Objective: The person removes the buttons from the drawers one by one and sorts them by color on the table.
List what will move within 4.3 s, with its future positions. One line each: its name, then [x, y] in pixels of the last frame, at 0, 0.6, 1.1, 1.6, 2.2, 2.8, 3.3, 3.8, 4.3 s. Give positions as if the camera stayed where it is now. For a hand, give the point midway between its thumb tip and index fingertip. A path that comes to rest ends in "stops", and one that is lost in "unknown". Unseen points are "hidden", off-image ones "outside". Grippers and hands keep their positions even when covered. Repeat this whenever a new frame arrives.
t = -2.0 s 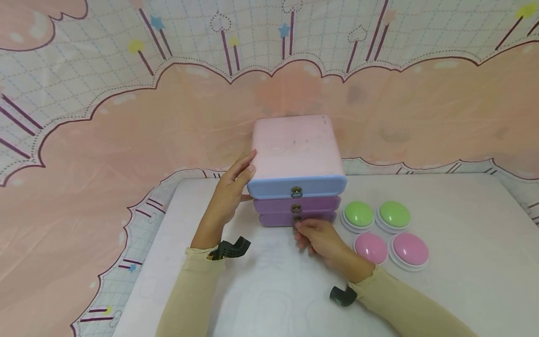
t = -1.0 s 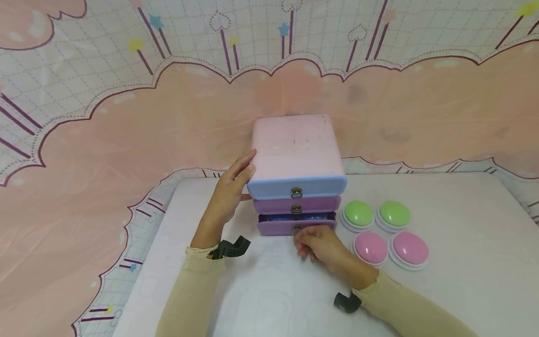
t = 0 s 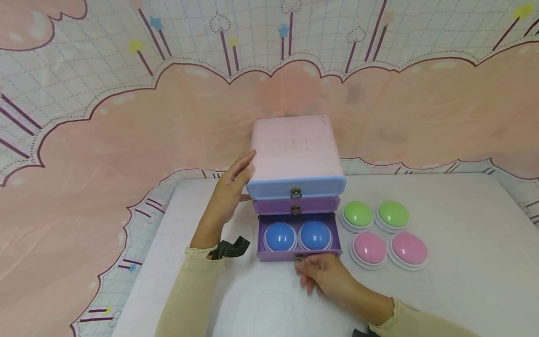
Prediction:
blue round button: [315, 236] [315, 236] [315, 236] [315, 236] [315, 239] [315, 237] [317, 235] [323, 232] [338, 237]
right hand: [291, 268] [298, 274] [309, 240] [304, 231] [303, 239] [303, 237] [305, 236] [312, 233] [327, 237]

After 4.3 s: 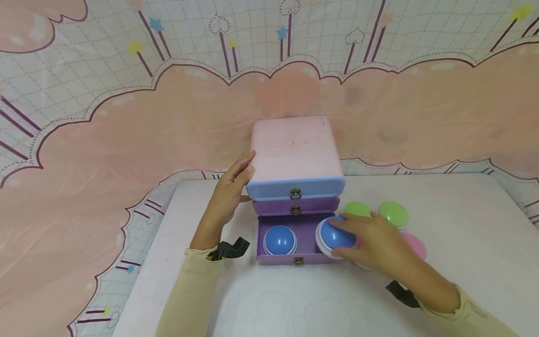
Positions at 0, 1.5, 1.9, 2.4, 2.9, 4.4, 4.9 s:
blue round button: [337, 237] [385, 293] [386, 292] [384, 286] [382, 283] hidden [383, 280]
right hand: [326, 237] [369, 295] [370, 296] [368, 291] [365, 288] [268, 239] [261, 238]

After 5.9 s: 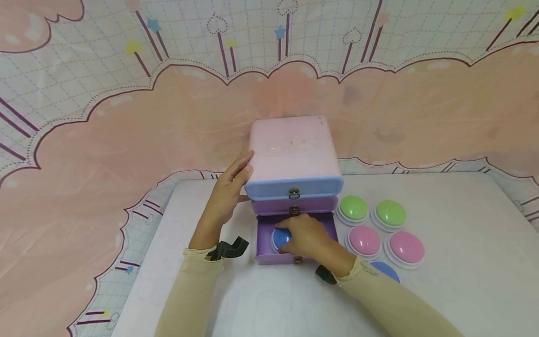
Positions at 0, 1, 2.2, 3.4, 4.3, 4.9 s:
blue round button: [286, 239] [303, 236] [335, 229] [419, 269] [427, 286] [423, 278]
right hand: [270, 238] [290, 234] [320, 224] [400, 263] [407, 283] [403, 274]

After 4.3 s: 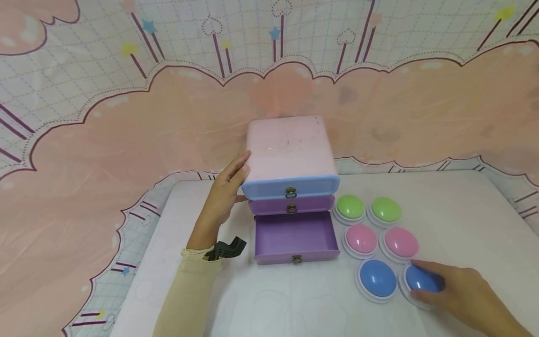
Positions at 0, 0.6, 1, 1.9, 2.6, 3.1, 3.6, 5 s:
purple plastic drawer: [296, 240] [296, 240] [296, 240] [296, 239] [296, 239] [292, 230] stops
right hand: [403, 281] [399, 272] [390, 262] [323, 251] [321, 252] [315, 237] [309, 229] [283, 238]

